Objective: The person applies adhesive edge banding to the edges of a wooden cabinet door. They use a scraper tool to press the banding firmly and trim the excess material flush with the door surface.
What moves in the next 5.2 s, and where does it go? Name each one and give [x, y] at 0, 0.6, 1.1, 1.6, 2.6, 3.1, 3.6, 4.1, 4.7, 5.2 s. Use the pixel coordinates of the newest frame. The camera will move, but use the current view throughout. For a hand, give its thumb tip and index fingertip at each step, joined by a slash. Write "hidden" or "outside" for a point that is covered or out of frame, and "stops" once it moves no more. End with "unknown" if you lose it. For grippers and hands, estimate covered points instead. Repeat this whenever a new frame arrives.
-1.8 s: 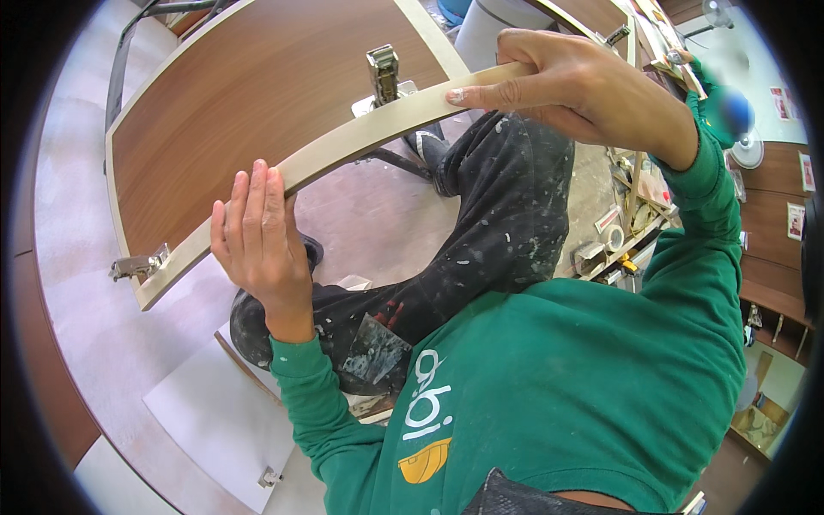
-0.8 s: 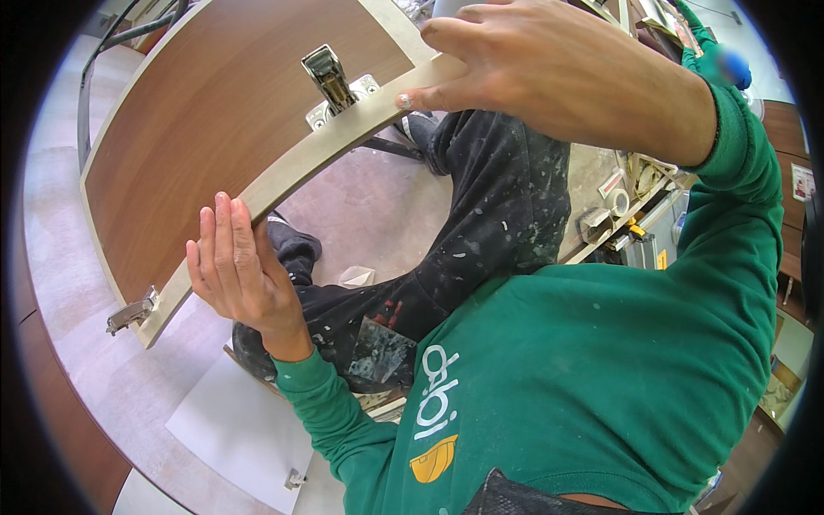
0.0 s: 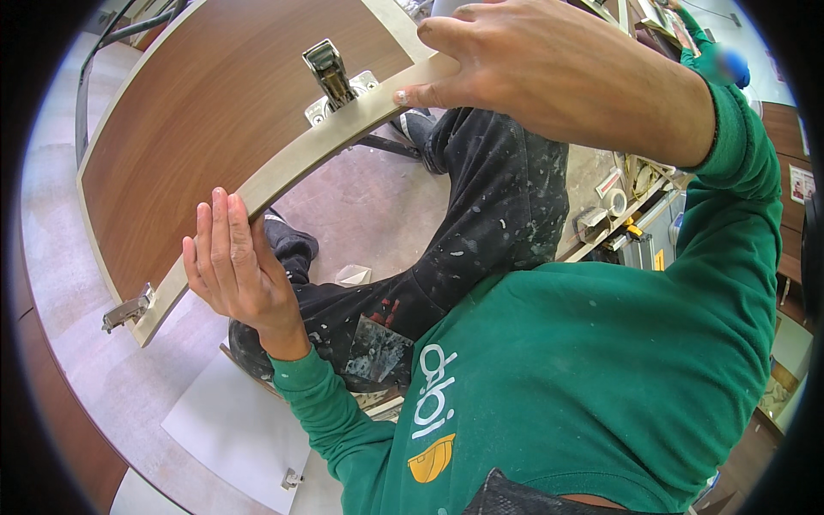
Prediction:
roll of beige tape: [442, 64] [440, 66] hidden hidden [490, 42] [494, 45] [490, 46] [489, 48] [472, 46] [465, 50]
left hand: [257, 217]/[240, 195] [258, 216]/[239, 194] [256, 217]/[240, 193] [374, 174]/[350, 126] [368, 166]/[347, 127] unknown
right hand: [496, 93]/[470, 71] [495, 92]/[485, 70] [494, 97]/[498, 79] [492, 92]/[494, 77] [476, 59]/[516, 44] [480, 73]/[526, 53] [475, 68]/[522, 52] [472, 73]/[514, 55] [451, 63]/[444, 35] [451, 69]/[435, 57]

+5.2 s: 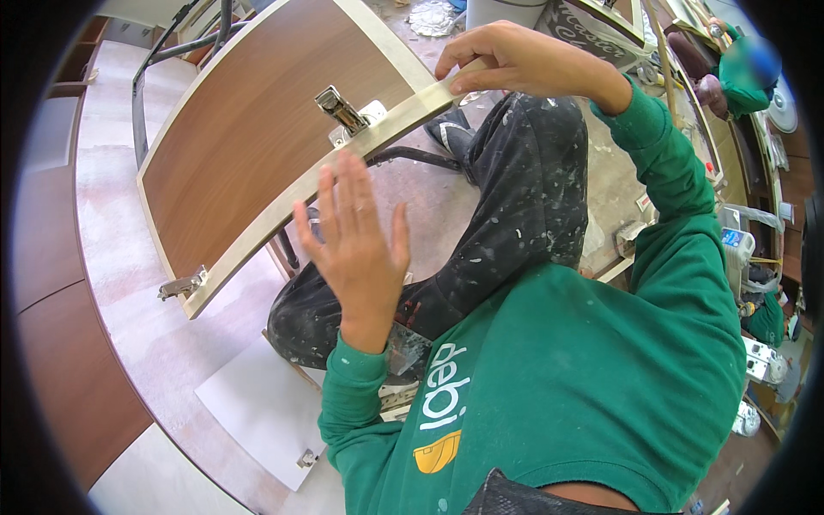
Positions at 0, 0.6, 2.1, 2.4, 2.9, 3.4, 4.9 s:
square metal scraper blade: [406, 349] [391, 346] [421, 110] [415, 117] [409, 138] [416, 135] [419, 133]
left hand: [396, 208]/[354, 160] [403, 349]/[343, 358] [381, 142]/[323, 96] [392, 140]/[334, 96] [362, 111]/[321, 94] [410, 98]/[372, 86] [423, 89]/[388, 103]
right hand: [458, 91]/[447, 79] [467, 78]/[464, 71] [442, 91]/[443, 90] [409, 90]/[445, 89] [409, 96]/[440, 93] [411, 93]/[444, 96] [444, 97]/[450, 94]

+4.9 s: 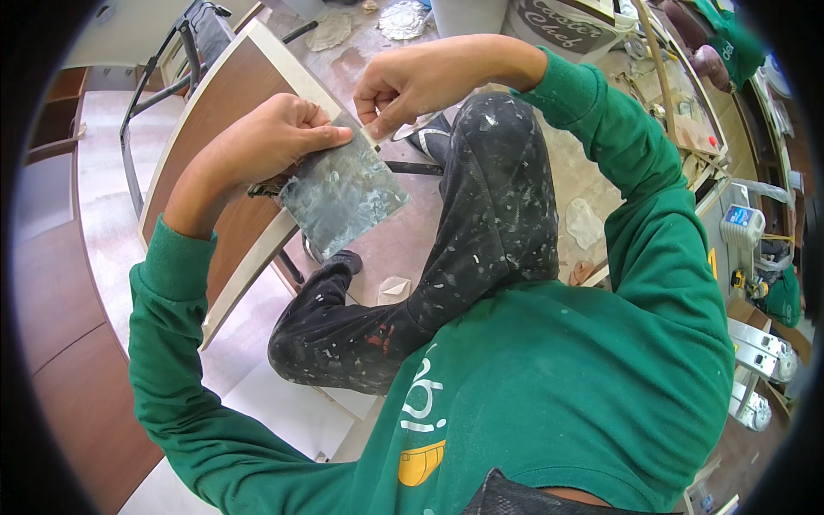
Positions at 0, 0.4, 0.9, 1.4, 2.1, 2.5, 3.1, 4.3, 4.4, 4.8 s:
square metal scraper blade: [342, 191] [345, 191] [345, 187] [347, 187] [351, 184] [353, 183] [356, 183] [203, 390] [244, 392] [284, 363]
left hand: [350, 137]/[321, 156] [349, 135]/[319, 156] [351, 132]/[312, 153] [353, 132]/[317, 149] [352, 129]/[319, 147] [356, 129]/[322, 144] [356, 129]/[327, 144] [184, 400]/[179, 386] [220, 406]/[221, 390] [263, 386]/[271, 376]
right hand: [374, 138]/[383, 130] [373, 136]/[383, 130] [375, 136]/[384, 126] [377, 136]/[382, 132] [379, 135]/[388, 126] [379, 125]/[379, 113] [419, 178]/[410, 165] [379, 125]/[392, 61] [369, 131]/[375, 68] [373, 127]/[383, 59]

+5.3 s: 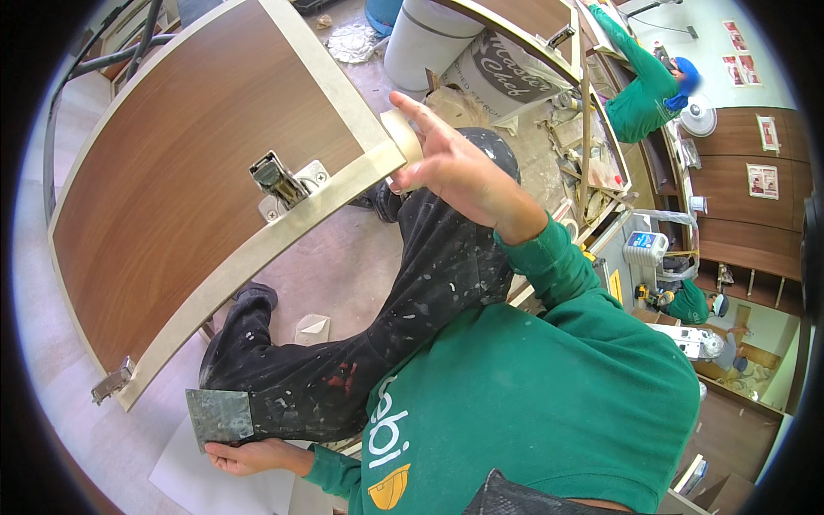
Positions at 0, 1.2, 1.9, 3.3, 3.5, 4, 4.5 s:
square metal scraper blade: [220, 417] [219, 415] [219, 415] [219, 414] [219, 414] [220, 412] [237, 393]
roll of beige tape: [400, 138] [384, 100] [382, 99] [384, 101] [393, 108] [382, 108] [464, 95]
left hand: [203, 446]/[203, 436] [202, 445]/[205, 434] [201, 446]/[206, 435] [203, 443]/[207, 435] [202, 443]/[207, 435] [205, 443]/[208, 434] [212, 436]/[209, 416]
right hand: [407, 169]/[390, 102] [401, 146]/[365, 61] [400, 146]/[363, 60] [400, 144]/[368, 57] [406, 152]/[373, 61] [370, 132]/[367, 73] [450, 113]/[467, 57]

